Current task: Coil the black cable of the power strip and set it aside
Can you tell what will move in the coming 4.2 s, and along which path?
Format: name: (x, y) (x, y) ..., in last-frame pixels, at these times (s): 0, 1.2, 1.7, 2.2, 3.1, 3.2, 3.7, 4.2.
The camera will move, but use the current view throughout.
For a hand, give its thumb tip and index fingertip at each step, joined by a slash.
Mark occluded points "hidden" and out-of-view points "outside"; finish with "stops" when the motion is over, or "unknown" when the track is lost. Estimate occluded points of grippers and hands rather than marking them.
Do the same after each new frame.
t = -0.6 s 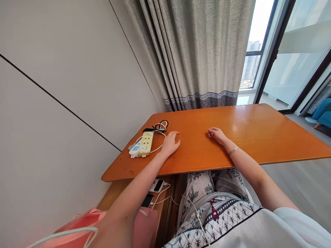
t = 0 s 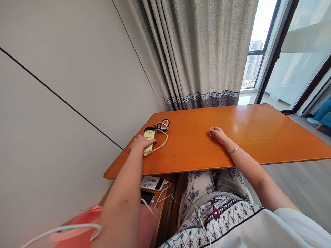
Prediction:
yellow power strip with black cable: (148, 142) (184, 139) (184, 138) (188, 139) (194, 140) (194, 141) (196, 136) (183, 147)
white power strip with white cable: (132, 146) (173, 140) (172, 140) hidden hidden hidden hidden (182, 140)
left hand: (156, 140)/(140, 137) (189, 139)/(180, 132) (189, 139)/(182, 132) (193, 142)/(187, 132) (196, 145)/(196, 134) (195, 145)/(195, 133) (200, 137)/(198, 127) (210, 131)/(208, 131)

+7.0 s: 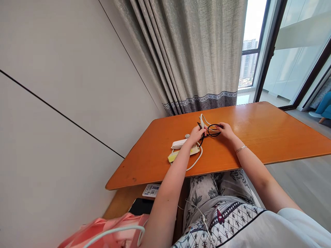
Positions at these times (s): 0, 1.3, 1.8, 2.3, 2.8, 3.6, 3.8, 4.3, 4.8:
yellow power strip with black cable: (182, 154) (187, 137) (194, 142) (201, 151) (202, 153) (204, 151) (205, 153) (207, 156) (207, 157)
left hand: (206, 130)/(207, 130) (167, 88)/(175, 98) (194, 86)/(198, 101) (207, 103)/(206, 116) (209, 125)/(207, 133) (202, 118)/(203, 128) (209, 122)/(207, 132) (208, 123)/(207, 138) (207, 122)/(203, 136)
right hand: (215, 128)/(215, 127) (244, 113)/(242, 112) (228, 103)/(225, 96) (209, 110)/(210, 115) (220, 101)/(220, 105) (212, 147)/(212, 146) (208, 144)/(207, 140) (211, 127)/(206, 123) (211, 124)/(207, 124)

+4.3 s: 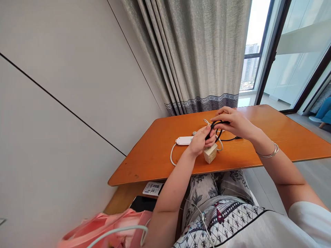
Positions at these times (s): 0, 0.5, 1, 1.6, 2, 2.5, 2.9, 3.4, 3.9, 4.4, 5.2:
yellow power strip with black cable: (210, 153) (210, 154) (213, 160) (211, 160) (204, 158) (208, 160) (201, 153) (204, 157) (205, 158) (208, 161) (206, 162)
left hand: (212, 121)/(210, 136) (211, 121)/(206, 134) (203, 121)/(200, 134) (185, 119)/(188, 137) (179, 119)/(183, 137) (184, 120)/(187, 139) (182, 118)/(186, 135) (191, 122)/(191, 138) (194, 123)/(194, 140) (205, 132)/(211, 141) (205, 128)/(207, 143)
right hand: (214, 125)/(210, 122) (215, 123)/(211, 123) (219, 121)/(213, 125) (227, 126)/(223, 127) (225, 135)/(222, 130) (207, 147)/(202, 142) (219, 148)/(214, 140) (214, 156)/(209, 151) (211, 155)/(206, 152) (208, 139)/(205, 130) (216, 129)/(210, 129)

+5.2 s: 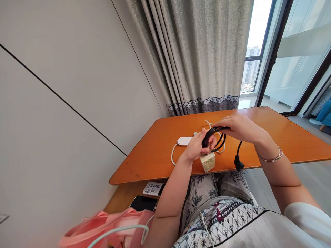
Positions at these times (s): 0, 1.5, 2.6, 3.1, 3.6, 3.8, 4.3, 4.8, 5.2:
yellow power strip with black cable: (208, 161) (211, 163) (212, 157) (207, 164) (211, 163) (208, 162) (209, 151) (212, 166) (211, 165)
left hand: (207, 128)/(208, 142) (190, 122)/(194, 139) (203, 134)/(205, 140) (202, 132)/(204, 140) (194, 129)/(196, 142) (186, 126)/(192, 140) (196, 131)/(202, 138) unknown
right hand: (218, 129)/(212, 129) (221, 149)/(218, 135) (214, 159)/(201, 154) (211, 161)/(199, 163) (214, 152)/(211, 139) (215, 159)/(208, 151) (217, 156)/(211, 157) (200, 159)/(197, 134) (196, 149)/(199, 128)

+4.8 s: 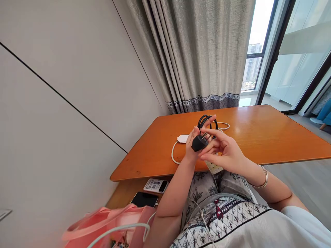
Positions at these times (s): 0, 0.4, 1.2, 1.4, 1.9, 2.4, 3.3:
yellow power strip with black cable: (213, 164) (212, 163) (208, 153) (209, 155) (217, 152) (223, 135) (220, 129)
right hand: (200, 157)/(197, 132) (197, 147)/(200, 125) (208, 168)/(213, 137) (214, 169)/(211, 155) (231, 157)/(224, 149) (233, 128)/(236, 111) (218, 124)/(217, 126)

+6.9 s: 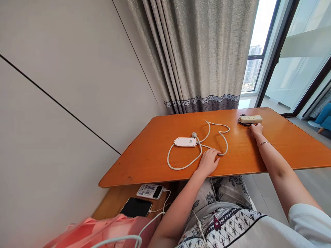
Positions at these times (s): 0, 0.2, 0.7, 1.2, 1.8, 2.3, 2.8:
white power strip with white cable: (186, 142) (186, 142) (186, 142) (186, 142) (220, 155) (207, 156) (192, 146)
left hand: (218, 158)/(221, 154) (217, 157)/(221, 154) (200, 149)/(200, 141) (177, 132)/(178, 131) (187, 133)/(187, 135) (208, 134)/(207, 139) (188, 129)/(190, 128)

